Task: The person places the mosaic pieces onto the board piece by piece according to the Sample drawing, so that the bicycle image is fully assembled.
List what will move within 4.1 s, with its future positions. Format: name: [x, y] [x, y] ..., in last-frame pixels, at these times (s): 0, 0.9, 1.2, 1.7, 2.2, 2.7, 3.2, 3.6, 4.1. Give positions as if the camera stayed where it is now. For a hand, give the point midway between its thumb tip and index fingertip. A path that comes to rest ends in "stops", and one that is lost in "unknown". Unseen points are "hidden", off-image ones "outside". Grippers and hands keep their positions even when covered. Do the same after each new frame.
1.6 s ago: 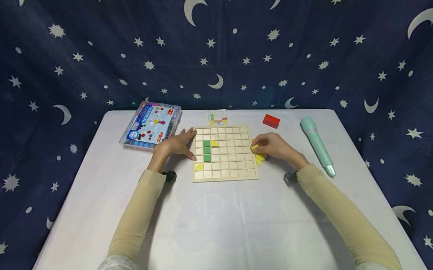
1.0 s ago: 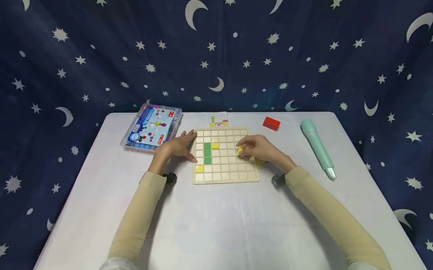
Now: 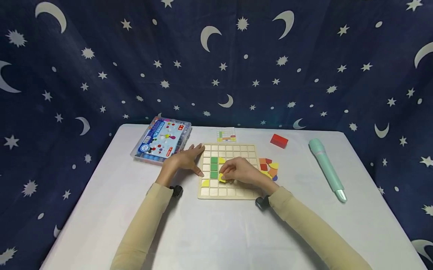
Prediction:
yellow quarter-circle tile: [221, 178] [213, 182] stops
right hand: [222, 177] [214, 182] [214, 181] [218, 179] [241, 171] [262, 166] [275, 162] stops

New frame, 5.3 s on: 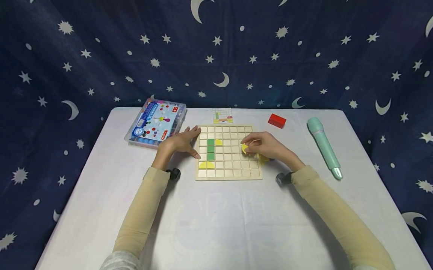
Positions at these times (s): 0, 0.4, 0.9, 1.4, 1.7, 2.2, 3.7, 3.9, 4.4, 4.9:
yellow quarter-circle tile: [244, 149] [231, 154] [217, 159] [208, 166] [202, 171] stops
right hand: [245, 147] [232, 151] [218, 157] [207, 164] [202, 169] [201, 171] [202, 174] [202, 174] [225, 164] [255, 154]

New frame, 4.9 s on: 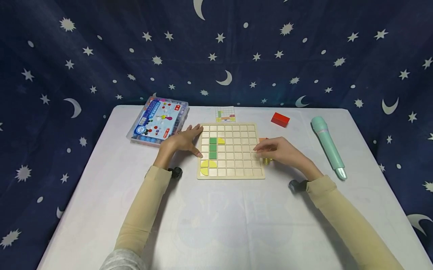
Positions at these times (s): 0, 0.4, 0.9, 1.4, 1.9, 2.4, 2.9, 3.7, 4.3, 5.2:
yellow quarter-circle tile: [267, 156] [267, 156] [267, 156] [267, 156] [264, 153] [251, 154] [236, 159] [216, 168] [212, 172] [212, 172]
right hand: [258, 154] [269, 154] [270, 157] [270, 158] [266, 156] [252, 155] [238, 157] [218, 167] [215, 170] [231, 162]

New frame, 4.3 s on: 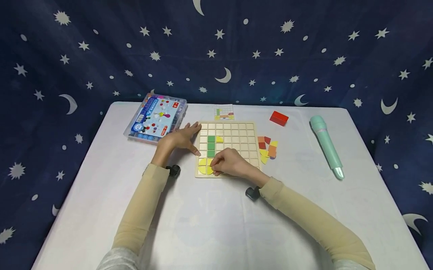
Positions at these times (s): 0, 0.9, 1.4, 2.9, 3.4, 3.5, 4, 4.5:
orange square tile: [261, 139] [261, 139] [261, 139] [262, 140] [261, 140] [259, 141] [244, 145] [230, 152]
right hand: [213, 169] [229, 160] [250, 154] [263, 142] [262, 140] [261, 139] [247, 143] [232, 150]

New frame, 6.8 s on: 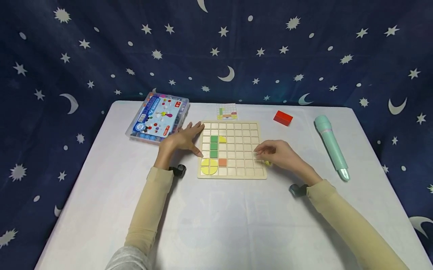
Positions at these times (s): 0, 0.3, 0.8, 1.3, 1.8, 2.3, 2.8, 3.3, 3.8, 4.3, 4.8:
orange square tile: hidden hidden [277, 154] [277, 154] [275, 152] [260, 153] [243, 155] [235, 158] [231, 161] stops
right hand: [257, 155] [268, 154] [280, 154] [280, 155] [278, 151] [264, 149] [247, 154] [238, 159] [234, 162] [233, 163] [246, 156]

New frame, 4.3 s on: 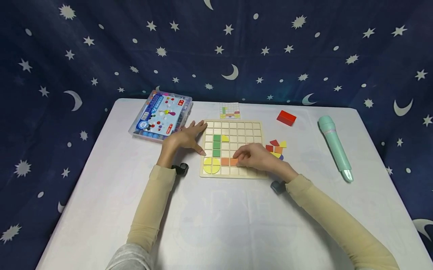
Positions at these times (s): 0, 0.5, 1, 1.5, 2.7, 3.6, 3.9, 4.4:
orange square tile: [278, 150] [278, 150] [278, 149] [278, 149] [275, 149] [257, 155] [250, 158] [244, 161]
right hand: [236, 162] [249, 156] [271, 151] [280, 149] [276, 148] [258, 155] [253, 159] [246, 162]

